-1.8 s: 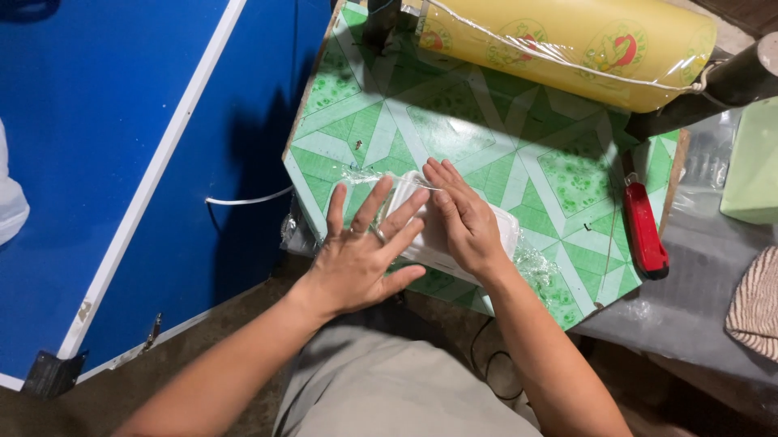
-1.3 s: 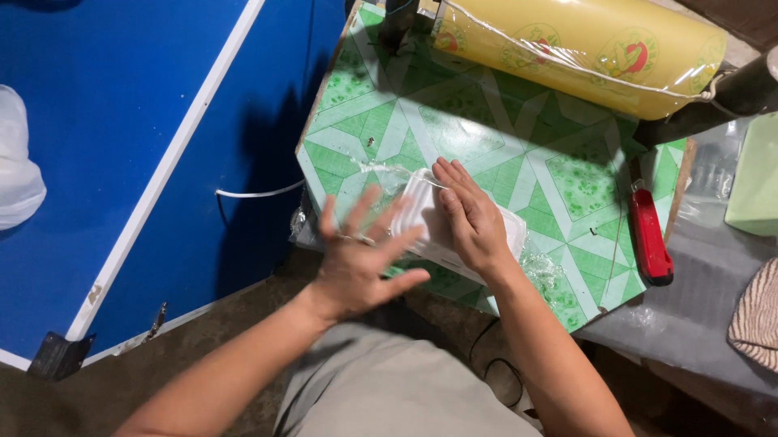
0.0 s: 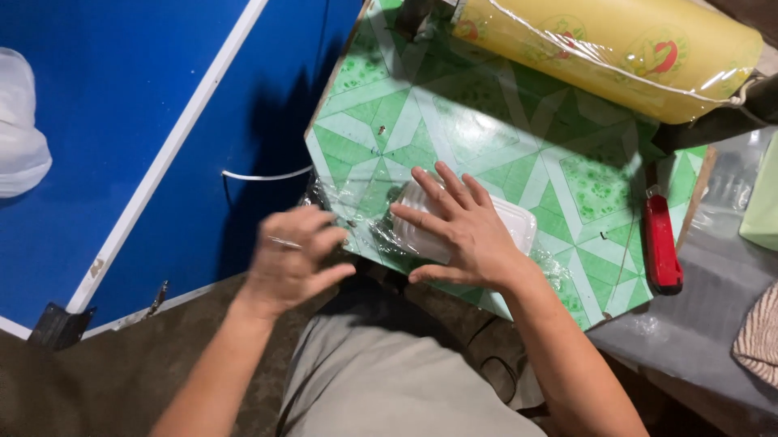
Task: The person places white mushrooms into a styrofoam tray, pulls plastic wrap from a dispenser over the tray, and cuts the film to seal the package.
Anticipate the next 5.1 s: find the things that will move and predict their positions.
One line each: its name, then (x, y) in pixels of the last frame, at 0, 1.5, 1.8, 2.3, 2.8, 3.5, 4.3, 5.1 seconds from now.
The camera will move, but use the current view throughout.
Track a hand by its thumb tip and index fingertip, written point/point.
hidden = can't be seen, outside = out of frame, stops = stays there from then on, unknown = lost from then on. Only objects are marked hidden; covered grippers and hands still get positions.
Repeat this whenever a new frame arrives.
white styrofoam tray of mushrooms in plastic wrap: (466, 227) (468, 224) (478, 215) (470, 226) stops
left hand: (347, 257)/(337, 234) (374, 199)/(374, 175) (478, 251)/(490, 207) (465, 266)/(469, 249) (535, 205)/(529, 215) (526, 211)/(522, 221) stops
right hand: (406, 286)/(391, 210) (590, 219)/(607, 206) (607, 260)/(619, 237) (573, 266)/(581, 242) (541, 263)/(545, 255) (572, 285)/(576, 277) (536, 270)/(548, 266) (602, 273)/(605, 274)

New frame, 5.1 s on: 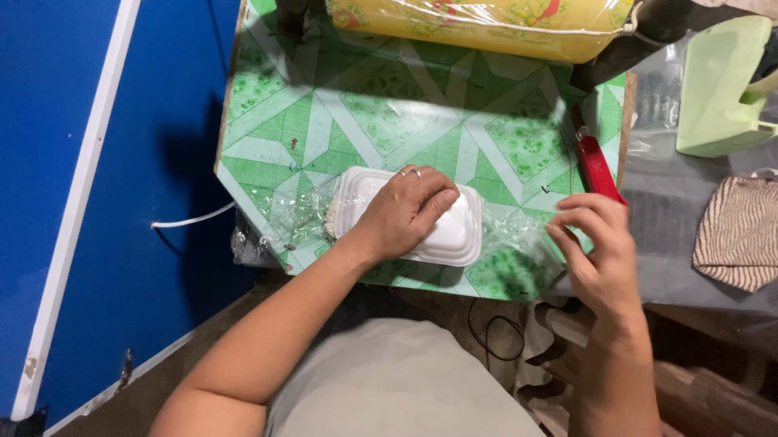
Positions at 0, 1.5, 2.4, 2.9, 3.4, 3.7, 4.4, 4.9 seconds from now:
left hand: (454, 194)/(455, 201) (459, 239)/(456, 231) (454, 234)/(447, 236) (455, 243)/(447, 245) (456, 250)/(449, 245) (456, 238)/(448, 232) (460, 199)/(439, 200) (383, 145)/(365, 158)
right hand: (548, 228)/(551, 229) (427, 234)/(432, 166) (568, 351)/(581, 323) (442, 308)/(412, 228) (449, 307)/(419, 245) (472, 283)/(473, 261) (552, 226)/(541, 241) (556, 222)/(559, 225)

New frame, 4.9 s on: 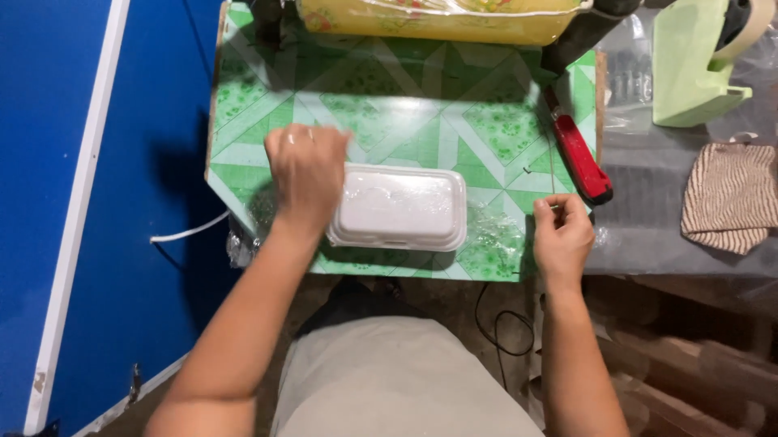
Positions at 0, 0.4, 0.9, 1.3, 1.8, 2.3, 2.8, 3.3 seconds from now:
white styrofoam tray of mushrooms in plastic wrap: (396, 208) (391, 209) (393, 205) (425, 146) (439, 296) (453, 307) (442, 320) (454, 327)
left hand: (361, 143)/(346, 157) (406, 249)/(406, 229) (414, 238)/(411, 206) (414, 148)/(412, 155) (424, 261)/(470, 269) (472, 277)/(458, 264) (458, 259)/(436, 262) (456, 134)/(497, 107)
right hand: (538, 204)/(542, 206) (535, 206)/(537, 202) (511, 205)/(514, 200) (535, 229)/(532, 217) (488, 265)/(453, 246) (507, 238)/(467, 235) (475, 258)/(469, 243) (463, 301)/(511, 220)

